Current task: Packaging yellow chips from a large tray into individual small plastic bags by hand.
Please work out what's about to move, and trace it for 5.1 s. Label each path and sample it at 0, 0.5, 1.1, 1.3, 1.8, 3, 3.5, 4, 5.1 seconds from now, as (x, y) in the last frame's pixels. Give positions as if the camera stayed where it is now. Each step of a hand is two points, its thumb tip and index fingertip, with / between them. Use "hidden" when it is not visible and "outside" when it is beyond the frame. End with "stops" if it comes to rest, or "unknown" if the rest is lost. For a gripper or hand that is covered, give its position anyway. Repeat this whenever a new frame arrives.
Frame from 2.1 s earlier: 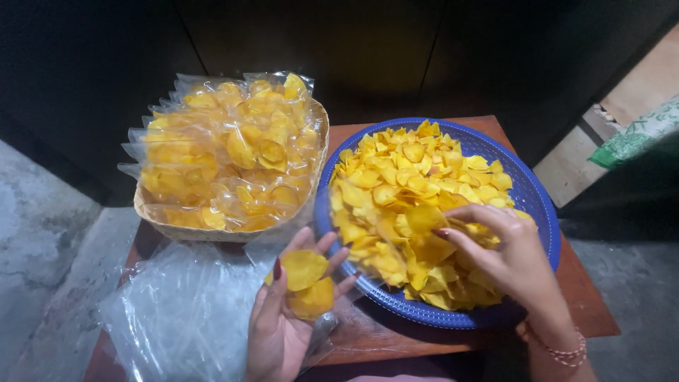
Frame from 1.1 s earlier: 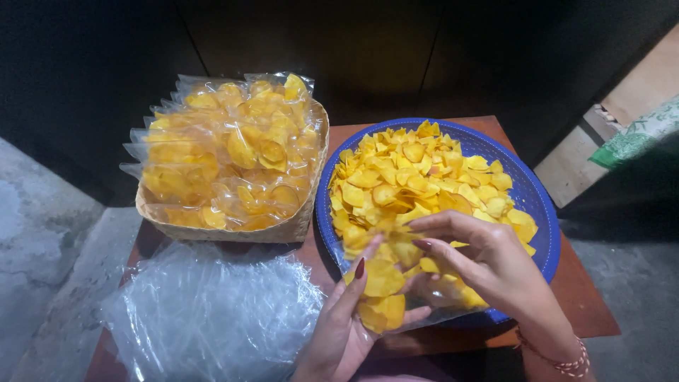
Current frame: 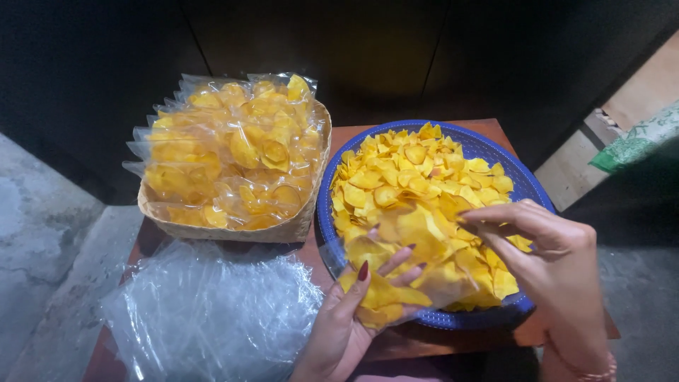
clear plastic bag: (401, 272) (399, 278) (405, 282) (405, 283) (410, 283) (355, 260) (379, 268) (402, 284) (402, 289)
yellow chip: hidden hidden hidden hidden hidden (419, 224) (437, 237) (422, 241) (378, 256)
left hand: (369, 268)/(376, 230) (374, 272)/(379, 231) (384, 281)/(381, 237) (387, 282)/(383, 235) (379, 279)/(385, 242) (327, 260)/(331, 223) (356, 267)/(365, 231) (372, 272)/(394, 241) (385, 280)/(396, 253)
right hand: (468, 231)/(464, 218) (435, 288)/(427, 276) (425, 300)/(429, 298) (421, 301)/(419, 300) (491, 249)/(475, 227) (421, 240)/(421, 207) (464, 246)/(466, 239) (454, 252)/(448, 235) (435, 263)/(412, 243)

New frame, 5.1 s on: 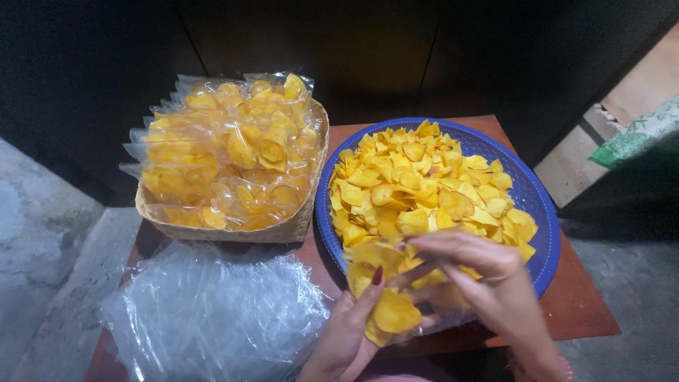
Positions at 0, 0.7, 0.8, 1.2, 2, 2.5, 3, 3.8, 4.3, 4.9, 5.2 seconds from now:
clear plastic bag: (401, 289) (374, 269) (387, 275) (392, 284) (353, 261) (351, 259) (373, 267) (389, 281) (371, 267) (406, 260) (415, 288)
yellow chip: (376, 256) (342, 248) (357, 251) (365, 256) (319, 242) (315, 241) (342, 246) (364, 254) (340, 246) hidden hidden
yellow chip: hidden (467, 217) (438, 238) (395, 273) hidden hidden hidden hidden hidden hidden hidden
yellow chip: hidden hidden hidden hidden hidden (474, 214) (490, 213) (403, 282) hidden hidden hidden
left hand: (384, 280)/(395, 252) (346, 259)/(365, 231) (363, 265)/(382, 236) (369, 270)/(386, 248) (321, 253)/(343, 223) (317, 253)/(337, 223) (345, 257)/(372, 231) (368, 266)/(384, 235) (370, 272)/(358, 228) (374, 294)/(383, 259) (413, 315)/(422, 279)
right hand: (433, 262)/(410, 243) (487, 226)/(488, 207) (460, 248)/(459, 235) (420, 274)/(408, 263) (429, 255)/(430, 206) (492, 217)/(479, 209) (503, 212)/(499, 200) (415, 291)/(405, 274) (446, 263)/(433, 236) (456, 244)/(444, 235) (448, 260)/(434, 254)

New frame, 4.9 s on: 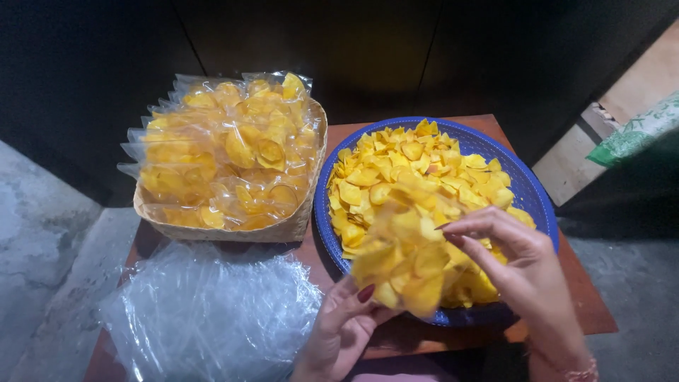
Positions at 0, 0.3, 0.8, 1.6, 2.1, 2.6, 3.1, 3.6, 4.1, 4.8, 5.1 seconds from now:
clear plastic bag: (403, 260) (412, 287) (418, 292) (414, 281) (422, 301) (430, 332) (434, 351) (374, 301) (148, 172) (163, 194) (173, 199)
left hand: (372, 293)/(380, 258) (411, 315)/(420, 278) (417, 312)/(423, 281) (387, 284)/(406, 261) (392, 298)/(413, 271) (391, 296)/(397, 300) (404, 317)/(405, 315) (373, 331)/(352, 298) (170, 295)/(169, 283) (255, 305)/(223, 274) (281, 323)/(245, 273)
right hand: (453, 243)/(441, 235) (446, 259)/(431, 253) (434, 289)/(428, 268) (444, 267)/(425, 234) (453, 277)/(430, 267) (474, 317)/(447, 315) (480, 354)/(458, 343) (391, 337)/(391, 235) (182, 195)/(152, 178) (173, 208)/(159, 204) (181, 219)/(161, 215)

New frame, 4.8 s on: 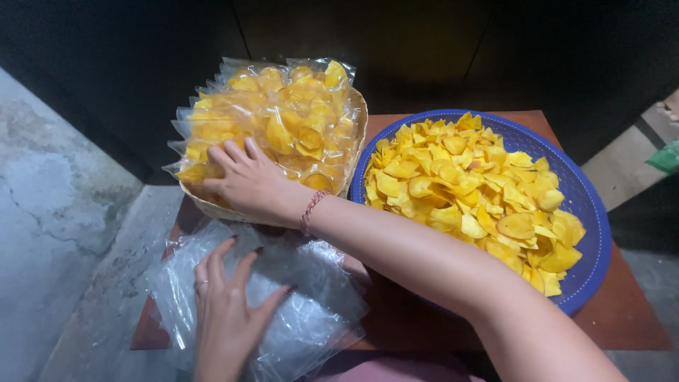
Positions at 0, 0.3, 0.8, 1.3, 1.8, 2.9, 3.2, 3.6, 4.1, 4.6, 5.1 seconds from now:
clear plastic bag: hidden (295, 297) (317, 303) (325, 283) (397, 246) (375, 261) (373, 256) (445, 296) (462, 326) (345, 256) (350, 260)
left hand: (288, 287)/(258, 254) (310, 307)/(277, 255) (298, 286)/(291, 274) (319, 298)/(286, 234) (369, 269)/(367, 272) (361, 271)/(371, 253) (369, 275)/(372, 241) (425, 343)/(454, 290) (431, 351)/(450, 303) (306, 269)/(325, 245) (316, 269)/(338, 248)
right hand: (215, 187)/(201, 182) (225, 198)/(206, 192) (335, 297)/(328, 252) (372, 256)/(357, 240) (375, 302)/(390, 247) (427, 359)/(411, 334) (417, 366)/(400, 321) (413, 336)/(407, 285) (460, 331)/(410, 331) (538, 254)/(543, 171) (484, 256)/(481, 194)

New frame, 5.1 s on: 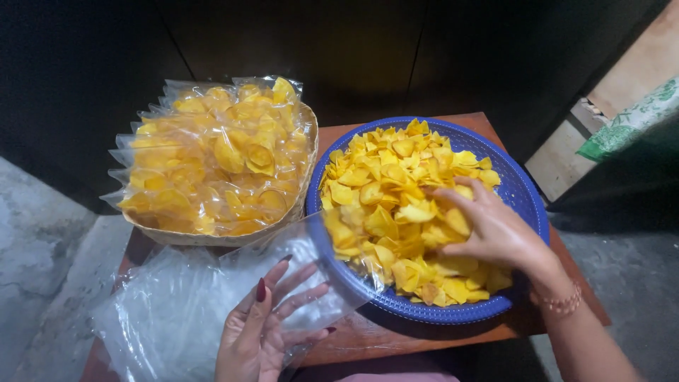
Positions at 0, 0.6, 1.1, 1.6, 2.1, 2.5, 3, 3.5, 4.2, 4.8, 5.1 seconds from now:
clear plastic bag: (302, 276) (316, 276) (326, 270) (346, 279) (307, 275) (314, 276) (347, 292) (307, 274) (307, 273) (316, 271) (349, 283)
yellow chip: hidden hidden (410, 248) (408, 251) (297, 310) (306, 311) (330, 324) (298, 316) (301, 314) (307, 314) (334, 316)
yellow chip: hidden hidden hidden hidden hidden (412, 214) (331, 287) (292, 279) (295, 278) (303, 279) (332, 281)
yellow chip: hidden hidden hidden hidden hidden hidden hidden hidden (397, 209) (405, 189) (368, 243)
left hand: (267, 289)/(291, 265) (284, 283)/(305, 259) (296, 276)/(318, 253) (323, 285)/(344, 262) (271, 281)/(292, 255) (283, 282)/(303, 255) (314, 288)/(332, 259) (273, 281)/(288, 246) (277, 280)/(295, 247) (283, 278)/(301, 245) (315, 283)/(331, 247)
right hand: (437, 256)/(430, 197) (460, 175)/(460, 134) (427, 264)/(426, 232) (431, 256)/(430, 246) (395, 241)/(392, 214) (429, 224)/(425, 194) (404, 271)/(380, 245) (388, 237)/(374, 201) (400, 230)/(383, 198) (430, 188)/(417, 180) (398, 239)/(389, 229)

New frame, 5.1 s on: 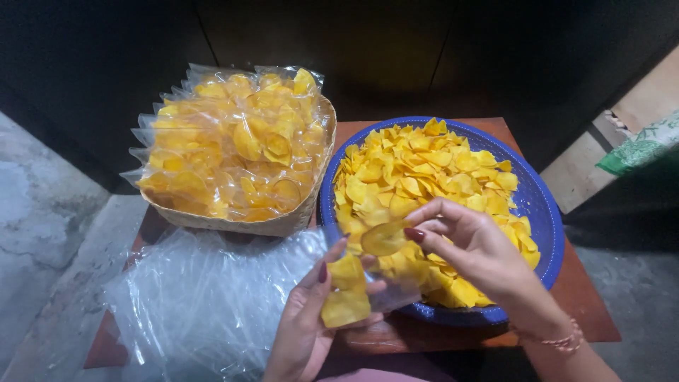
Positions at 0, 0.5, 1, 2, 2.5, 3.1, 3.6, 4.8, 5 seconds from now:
clear plastic bag: (363, 276) (367, 286) (371, 289) (325, 272) (364, 280) (392, 302) (374, 292) (381, 296) (382, 301)
yellow chip: (346, 308) (350, 321) (355, 323) (322, 308) (354, 320) (375, 340) (361, 331) (373, 331) (377, 335)
yellow chip: (346, 273) (349, 284) (352, 288) (300, 276) (333, 285) (356, 308) hidden hidden hidden
yellow chip: (385, 238) (371, 239) (356, 253) hidden hidden hidden hidden hidden hidden
yellow chip: hidden hidden hidden (423, 212) (406, 246) (369, 271) (331, 274) (337, 288) (336, 295)
left hand: (331, 273)/(346, 240) (336, 283)/(352, 246) (342, 290)/(361, 254) (276, 266)/(306, 233) (307, 263)/(347, 239) (340, 280)/(388, 268) (332, 272)/(369, 251) (361, 291)/(384, 256) (366, 296)/(387, 264)
right hand: (416, 236)/(407, 226) (406, 242)/(395, 229) (393, 254)/(380, 243) (415, 223)/(413, 210) (435, 238)/(428, 233) (406, 270)/(398, 261) (415, 258)/(405, 235) (391, 255)/(389, 243) (381, 258)/(380, 248)

